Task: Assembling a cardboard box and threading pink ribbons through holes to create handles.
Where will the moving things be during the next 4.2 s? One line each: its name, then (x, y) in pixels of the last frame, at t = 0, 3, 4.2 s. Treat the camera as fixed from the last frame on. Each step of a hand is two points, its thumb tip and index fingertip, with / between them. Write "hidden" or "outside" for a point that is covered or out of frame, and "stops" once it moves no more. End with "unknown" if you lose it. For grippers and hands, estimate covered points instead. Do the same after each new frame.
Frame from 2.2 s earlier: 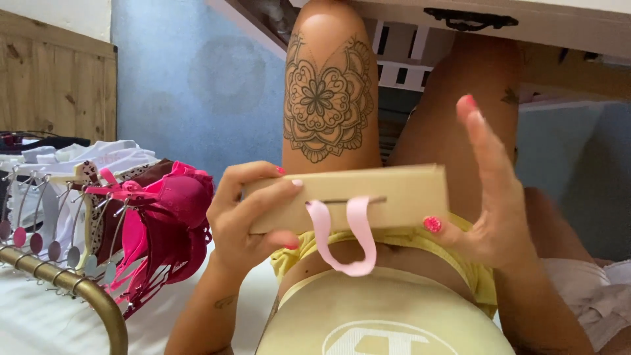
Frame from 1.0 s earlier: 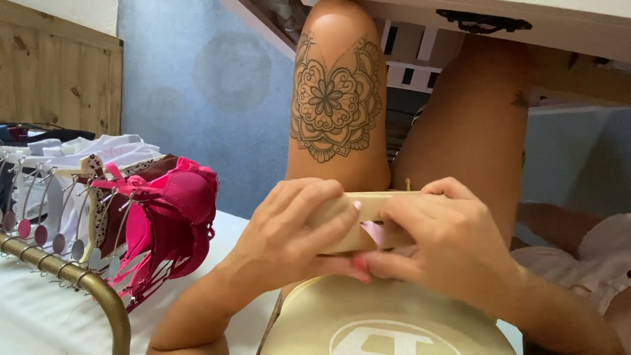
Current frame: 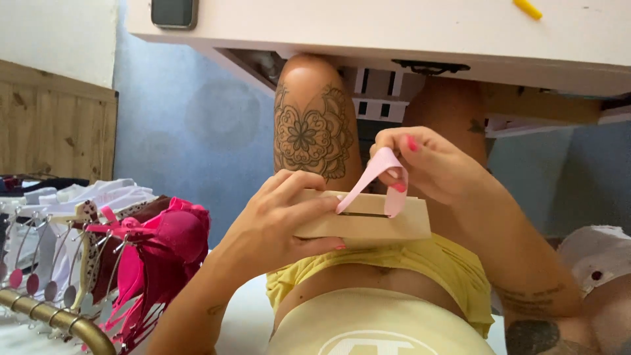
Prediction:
cardboard box with pink handle: (363, 217) (166, 106) (464, 157)
pink ribbon handle: (380, 173) (5, 105) (521, 47)
left hand: (346, 244)/(339, 207) (156, 203)/(117, 160) (289, 140)/(306, 85)
right hand: (402, 145)/(394, 176) outside (609, 144)/(615, 71)

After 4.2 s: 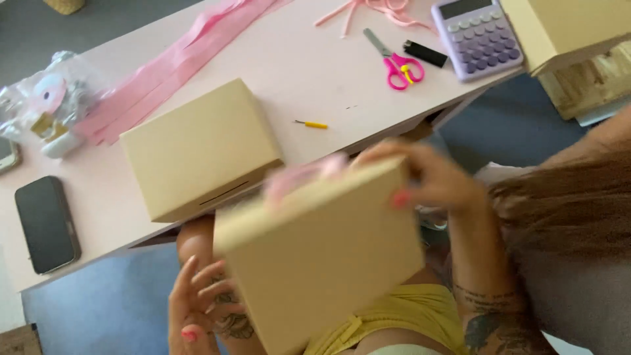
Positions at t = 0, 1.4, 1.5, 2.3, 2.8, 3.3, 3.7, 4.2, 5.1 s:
cardboard box with pink handle: (320, 258) hidden hidden hidden hidden hidden hidden hidden outside
slotted cardboard box: (202, 150) (202, 150) (202, 150) (240, 316) outside outside outside outside outside
left hand: (185, 330)/(191, 261) (208, 277)/(190, 265) (208, 251)/(163, 235) outside/(222, 341) (263, 336)/(218, 273) (306, 312)/(257, 265) (311, 321)/(272, 269) (297, 317)/(241, 264) outside

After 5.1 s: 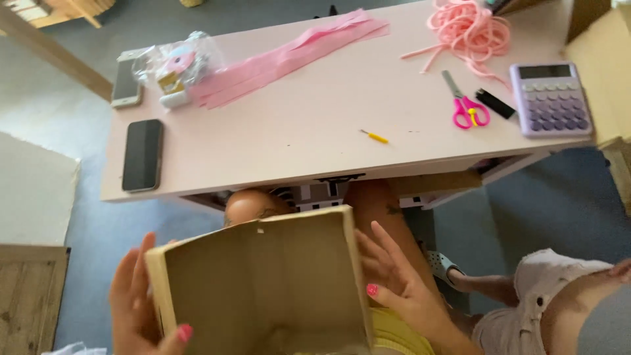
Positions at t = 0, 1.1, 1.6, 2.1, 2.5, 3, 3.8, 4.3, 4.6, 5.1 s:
slotted cardboard box: (261, 291) hidden hidden (307, 157) (272, 142) (305, 107) (298, 84) stops
pink ribbon strip: hidden hidden hidden hidden hidden (238, 89) (152, 75) (235, 146) (236, 141) (230, 270)

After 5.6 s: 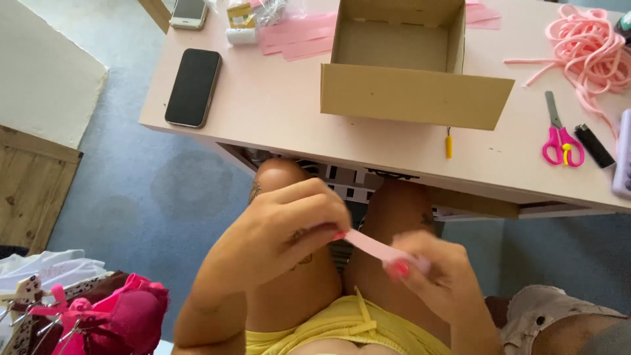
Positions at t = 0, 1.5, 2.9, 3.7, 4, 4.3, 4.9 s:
slotted cardboard box: (406, 61) (408, 60) (411, 82) (397, 84) stops
pink ribbon strip: (375, 248) (429, 132) (418, 135) (396, 129) (393, 128) (395, 128) (395, 141)
yellow seam ripper: (449, 144) hidden (485, 193) (445, 155) (446, 155) (440, 158) (439, 154)
left hand: (341, 225)/(342, 230) (373, 114)/(397, 107) (388, 130)/(397, 122) (376, 117)/(393, 108) (374, 115)/(391, 102) (379, 120)/(395, 107) (386, 122)/(401, 107)
right hand: (396, 264)/(387, 267) (417, 110)/(426, 110) (493, 177)/(501, 180) (443, 145)/(448, 143) (448, 143)/(449, 143) (435, 147)/(441, 145) (429, 135)/(430, 136)

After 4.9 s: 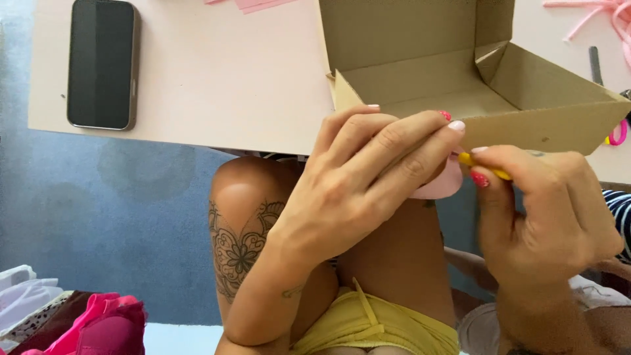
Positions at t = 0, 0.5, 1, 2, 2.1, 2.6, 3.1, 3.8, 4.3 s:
slotted cardboard box: (449, 79) (448, 68) (411, 67) (380, 128) (377, 125) (371, 129) (374, 134) (378, 157) (378, 157)
pink ribbon strip: (444, 181) (431, 202) (451, 181) (344, 225) (345, 222) (340, 207) (377, 218) (378, 181) (367, 228)
yellow seam ripper: (477, 163) (484, 174) (469, 187) (552, 117) (561, 110) stops
left hand: (426, 146)/(454, 125) (435, 162)/(463, 133) (454, 186)/(435, 155) (316, 222)/(323, 247) (319, 220)/(323, 249) (311, 239)/(303, 252) (297, 260)/(306, 252) (372, 226)/(371, 216) (372, 233)/(360, 246)
right hand: (491, 162)/(483, 153) (473, 152)/(477, 160) (469, 186)/(465, 171) unknown

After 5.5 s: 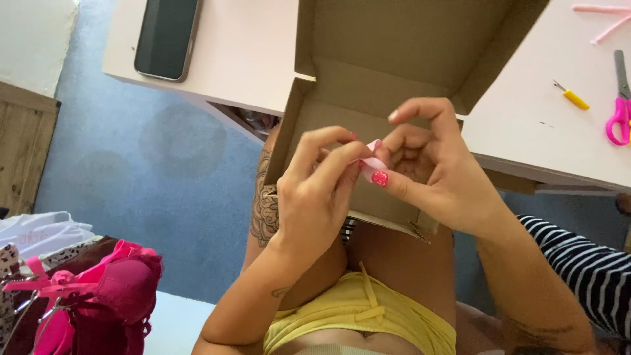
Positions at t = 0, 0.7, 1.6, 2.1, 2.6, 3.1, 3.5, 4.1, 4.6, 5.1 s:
slotted cardboard box: (389, 104) (389, 104) (389, 104) (392, 125) (390, 125) (389, 123) (392, 113) (401, 115) (394, 104) (418, 112)
pink ribbon strip: (373, 163) (365, 167) (390, 161) (394, 163) (391, 172) (372, 135) (350, 173) (347, 229) (375, 251) (404, 221)
left hand: (355, 154)/(368, 153) (360, 165)/(371, 162) (362, 184)/(361, 165) (335, 188)/(347, 195) (329, 187)/(340, 195) (313, 194)/(328, 177) (293, 201)/(304, 199) (340, 205)/(346, 204) (324, 196)/(333, 191) (378, 203)/(375, 174)
right hand: (378, 173)/(394, 127) (362, 186)/(375, 164) (413, 133)/(400, 155) (436, 126)/(433, 146) (446, 131)/(445, 150) (439, 93)/(436, 117) (426, 226)/(412, 220) (341, 338)/outside (440, 335)/(438, 333) (467, 224)/(448, 216)

